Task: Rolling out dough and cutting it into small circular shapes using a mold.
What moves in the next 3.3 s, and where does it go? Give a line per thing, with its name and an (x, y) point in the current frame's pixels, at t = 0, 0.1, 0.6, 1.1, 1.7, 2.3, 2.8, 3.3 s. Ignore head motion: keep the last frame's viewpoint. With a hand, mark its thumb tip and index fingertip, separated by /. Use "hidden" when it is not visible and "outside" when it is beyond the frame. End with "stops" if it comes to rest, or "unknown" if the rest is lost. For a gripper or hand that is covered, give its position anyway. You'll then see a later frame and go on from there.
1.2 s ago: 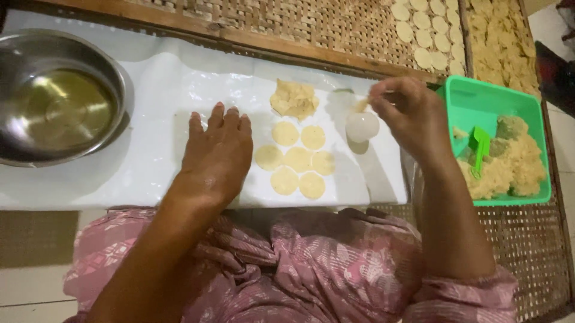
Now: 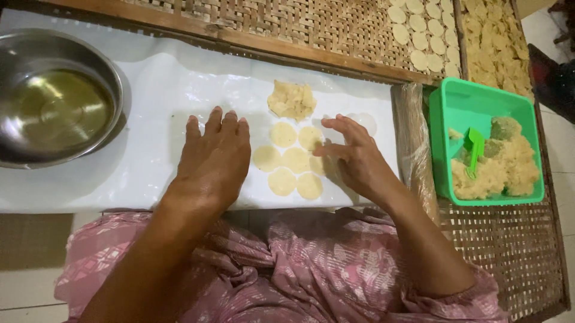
right hand: (341, 157)/(316, 152) (333, 159)/(312, 154) (352, 159)/(327, 157) (322, 175)/(310, 171) (357, 135)/(364, 132) (319, 89)/(320, 80) (349, 92)/(339, 86) (346, 164)/(344, 159)

